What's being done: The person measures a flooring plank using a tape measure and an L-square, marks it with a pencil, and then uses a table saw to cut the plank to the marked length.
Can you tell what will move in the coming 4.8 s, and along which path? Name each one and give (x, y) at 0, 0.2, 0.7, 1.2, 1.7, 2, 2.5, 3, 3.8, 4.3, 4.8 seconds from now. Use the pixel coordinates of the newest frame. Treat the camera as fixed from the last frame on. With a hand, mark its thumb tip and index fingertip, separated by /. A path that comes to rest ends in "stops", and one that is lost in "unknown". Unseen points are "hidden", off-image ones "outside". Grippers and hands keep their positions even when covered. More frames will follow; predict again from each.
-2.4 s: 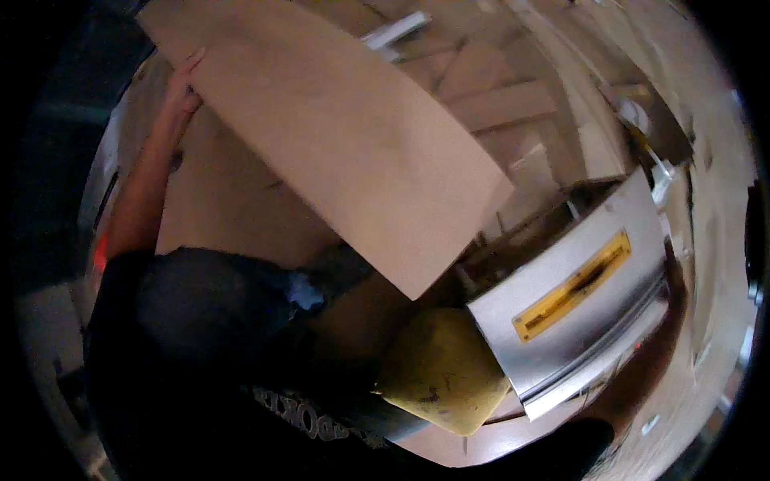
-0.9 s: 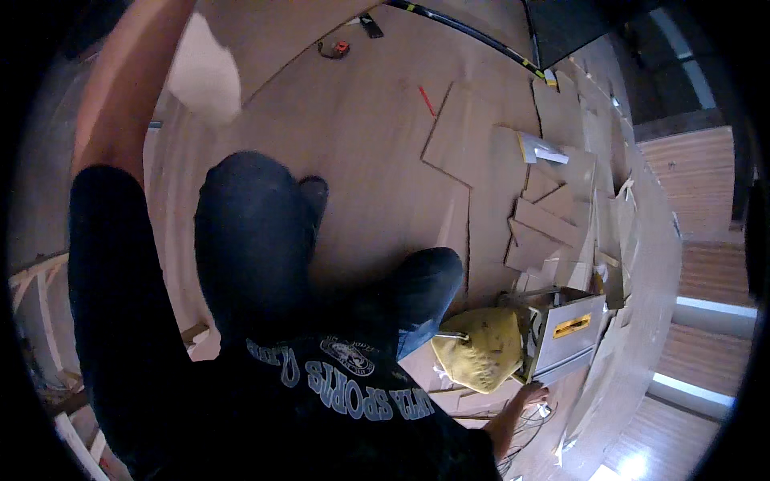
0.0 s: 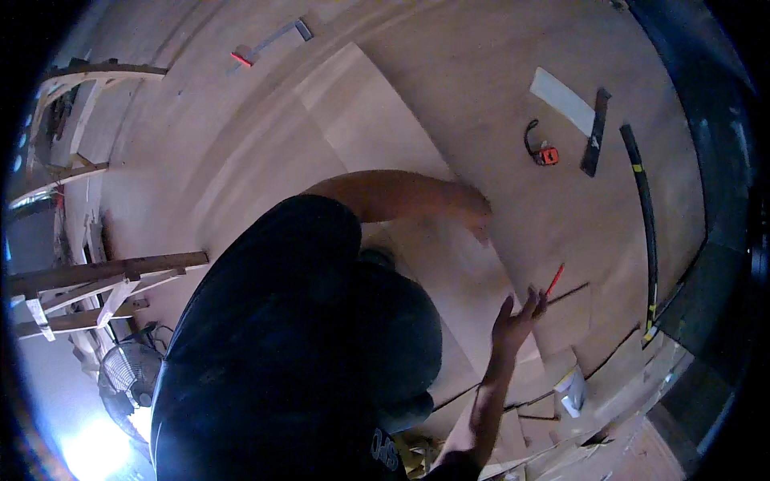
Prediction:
long wooden flooring plank: (419, 228) (418, 230) (409, 193) (409, 193) (409, 193) (409, 193) (409, 193) (409, 193) (432, 212) (426, 181) (422, 172)
orange tape measure: (547, 155) (547, 155) (543, 171) (443, 335) (427, 316) (416, 303) (395, 277) (423, 275) (472, 284) (454, 250) (462, 244)
metal L-square: (279, 34) (279, 34) (274, 28) (271, 34) (263, 70) (267, 113) (261, 117) stops
red pencil: (241, 59) (241, 59) (227, 52) (226, 64) (262, 120) (274, 164) (260, 153) stops
left hand: (486, 243)/(483, 229) (468, 210)/(473, 201) (250, 54)/(243, 55) (252, 63)/(247, 58) (268, 115)/(260, 114) (279, 158)/(270, 142) (383, 271)/(389, 260) (366, 120)/(370, 122) (370, 194)/(379, 156) (352, 145)/(363, 99) (353, 142)/(362, 95)
right hand: (516, 291)/(538, 279) (540, 195)/(561, 176) (534, 178)/(544, 170) (465, 328)/(451, 323) (400, 324)/(400, 312) (398, 357)/(410, 324) (385, 270)/(398, 266) (461, 329)/(468, 325) (470, 284)/(474, 286) (455, 248)/(459, 249) (463, 244)/(467, 247)

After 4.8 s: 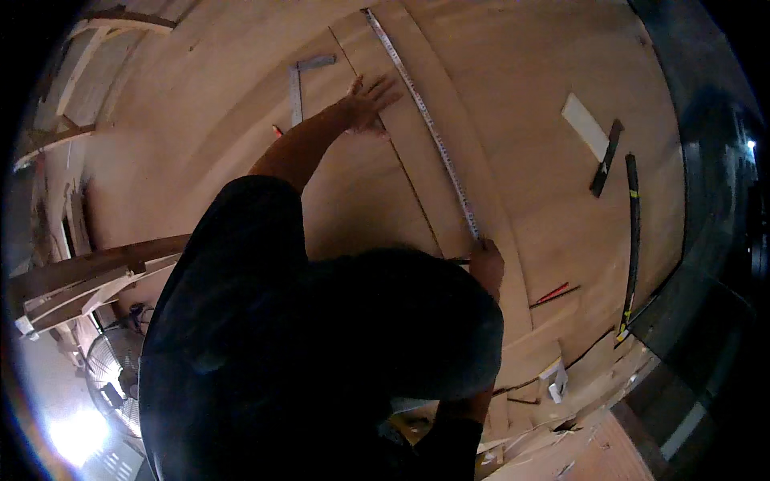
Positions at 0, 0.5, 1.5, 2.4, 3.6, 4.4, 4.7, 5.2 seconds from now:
long wooden flooring plank: (445, 174) (469, 260) stops
orange tape measure: (480, 245) (497, 321) (498, 329) (500, 338) (501, 328) (510, 338) stops
red pencil: (278, 131) (278, 131) (289, 147) (490, 328) (479, 341) (480, 342) (486, 315) (482, 314)
left hand: (385, 138)/(400, 94) (373, 119)/(392, 87) (273, 137)/(278, 130) (475, 242)/(485, 238) (476, 246)/(481, 244) (479, 242)/(481, 238) (482, 247)/(484, 244) (480, 247)/(483, 245)
right hand: (480, 245)/(480, 247) (490, 322)/(501, 317) (488, 320)/(508, 321) (493, 311)/(483, 298) (491, 327)/(505, 319) (493, 324)/(505, 315) (481, 292)/(485, 289) (479, 289)/(483, 288)

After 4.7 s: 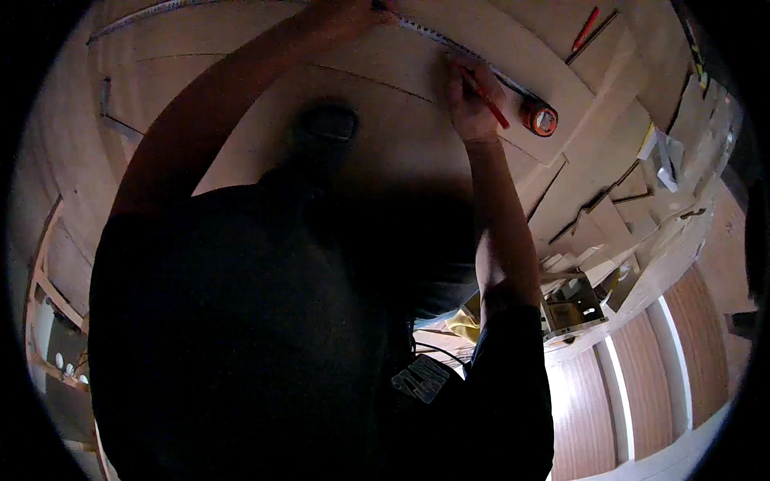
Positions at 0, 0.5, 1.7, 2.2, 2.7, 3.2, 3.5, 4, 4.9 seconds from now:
orange tape measure: (540, 118) (540, 118) (540, 118) (540, 118) (540, 118) (546, 112) (536, 113) (531, 140) hidden
metal L-square: (120, 125) (120, 125) (120, 125) (120, 125) (120, 125) (120, 125) (120, 125) (120, 125) (141, 60)
red pencil: (485, 99) (482, 99) (477, 101) (477, 103) (477, 106) (551, 148) (527, 128) (504, 127) (421, 132)
left hand: (396, 18)/(397, 12) (391, 20)/(393, 14) (388, 20)/(394, 16) (383, 23)/(391, 17) (384, 20)/(389, 15) (384, 17)/(384, 9) (393, 24)/(394, 14) (209, 12)/outside (132, 111)/(120, 105)
right hand: (452, 72)/(455, 64) (450, 69)/(454, 64) (451, 68)/(452, 62) (449, 69)/(452, 63) (447, 72)/(452, 68) (538, 102)/(546, 90) (523, 113)/(538, 98) (525, 115)/(542, 116) (405, 100)/(424, 68)

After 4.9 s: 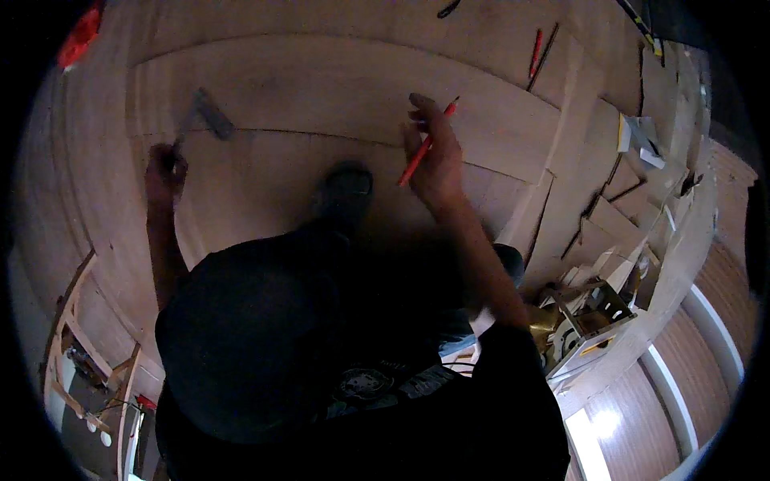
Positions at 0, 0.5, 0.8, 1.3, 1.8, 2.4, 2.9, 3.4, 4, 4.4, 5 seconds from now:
long wooden flooring plank: (349, 87) (349, 87) (349, 87) (349, 87) (349, 87) (349, 87) (349, 87) (349, 87) (349, 87) (368, 86) (403, 95)
metal L-square: (188, 120) (425, 125) (415, 108) (419, 110) (421, 112) (424, 101) (428, 95) (427, 100) (423, 107) (265, 155) hidden
red pencil: (427, 143) (421, 187) (429, 179) (441, 209) (455, 210) (449, 151) (453, 85) (449, 118) (500, 210) (562, 184) (592, 241)
left hand: (184, 162)/(172, 156) (384, 177)/(396, 146) (368, 163)/(383, 144) (376, 155)/(390, 134) (387, 158)/(420, 121) (388, 160)/(417, 125) (391, 162)/(419, 125) (392, 164)/(422, 125) (384, 157)/(407, 131) (255, 180)/(261, 161) (240, 115)/(249, 101)
right hand: (411, 123)/(417, 97) (420, 161)/(420, 155) (425, 160)/(435, 150) (439, 189)/(450, 176) (445, 185)/(450, 172) (447, 148)/(443, 140) (446, 86)/(451, 72) (440, 104)/(442, 93) (489, 199)/(495, 182) (532, 166)/(544, 164) (569, 238)/(566, 220)

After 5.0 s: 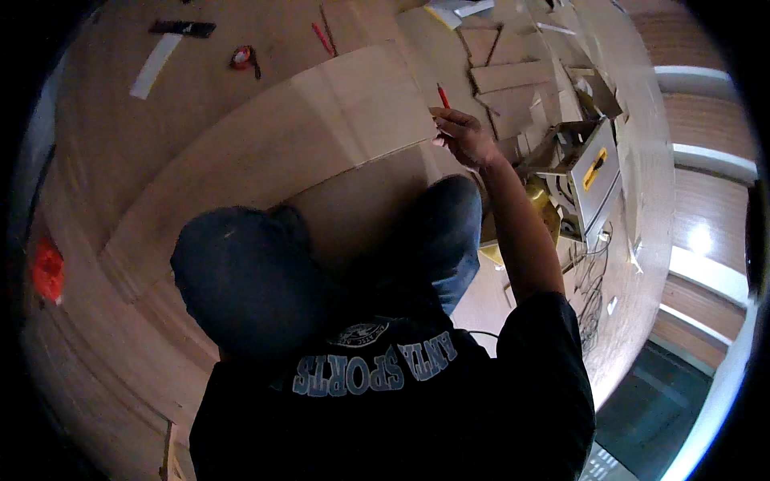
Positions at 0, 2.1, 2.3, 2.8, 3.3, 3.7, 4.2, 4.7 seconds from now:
long wooden flooring plank: (259, 150) (548, 33) (566, 62) (607, 102) (582, 96) (563, 79) (566, 87) (588, 115)
red pencil: (445, 100) (499, 339) (499, 339) (499, 339) hidden hidden hidden hidden
left hand: (192, 245)/(192, 233) (565, 3)/outside (578, 13)/(577, 10) (559, 55)/(560, 52) (554, 70)/(557, 70) (560, 58)/(559, 52) (563, 60)/(563, 55) (567, 79)/(564, 73)
right hand: (441, 118)/(430, 111) (532, 316)/(524, 313) (604, 263)/(602, 257) (645, 218)/(634, 216) (627, 218)/(621, 212) (613, 192)/(609, 187) (605, 188)/(597, 181) (616, 210)/(612, 205)

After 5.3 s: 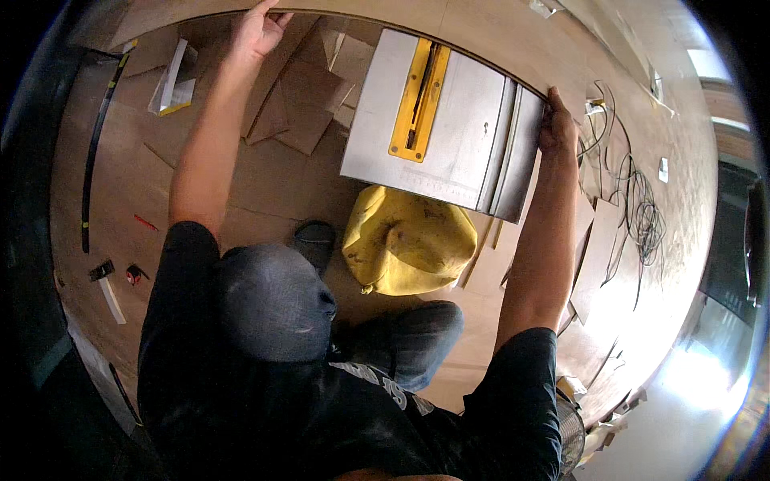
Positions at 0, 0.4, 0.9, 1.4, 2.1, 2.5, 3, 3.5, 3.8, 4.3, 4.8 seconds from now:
long wooden flooring plank: (391, 11) (388, 16) (398, 24) (433, 31) (397, 28) (385, 25) (379, 26) (366, 25) (362, 26) (356, 26) (350, 33)
left hand: outside outside (270, 1)/outside (270, 3)/outside (267, 6)/(262, 1) (268, 6)/(264, 1) (265, 10)/(258, 3) (261, 18)/(255, 12) (259, 24)/(257, 18) (257, 32)/(253, 22) (255, 42)/(250, 31)
right hand: (556, 90)/(548, 88) (552, 92)/(551, 89) (551, 94)/(551, 91) (551, 96)/(549, 94) (550, 95)/(551, 94) (551, 96)/(548, 95) (552, 100)/(546, 99) (550, 109)/(546, 106) (547, 115)/(546, 111) (551, 121)/(544, 119) (546, 132)/(545, 128)

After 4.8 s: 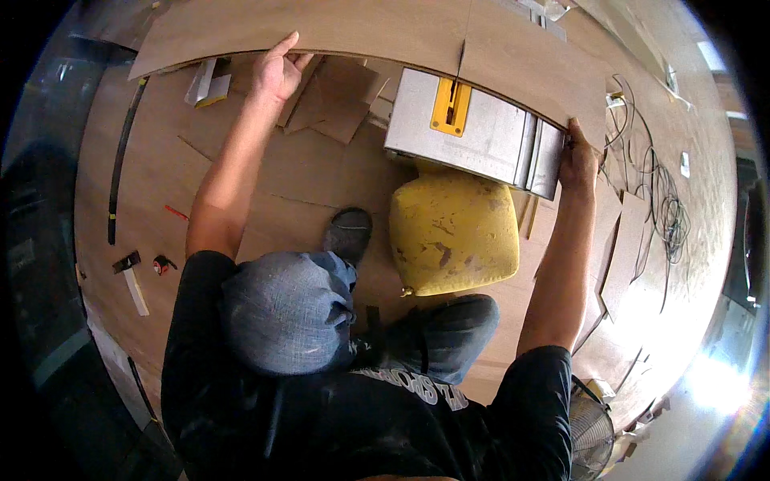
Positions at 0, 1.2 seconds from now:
long wooden flooring plank: (385, 28) (378, 41)
left hand: (294, 35)/(288, 26) (286, 60)/(283, 49)
right hand: (571, 120)/(570, 117) (570, 146)/(564, 142)

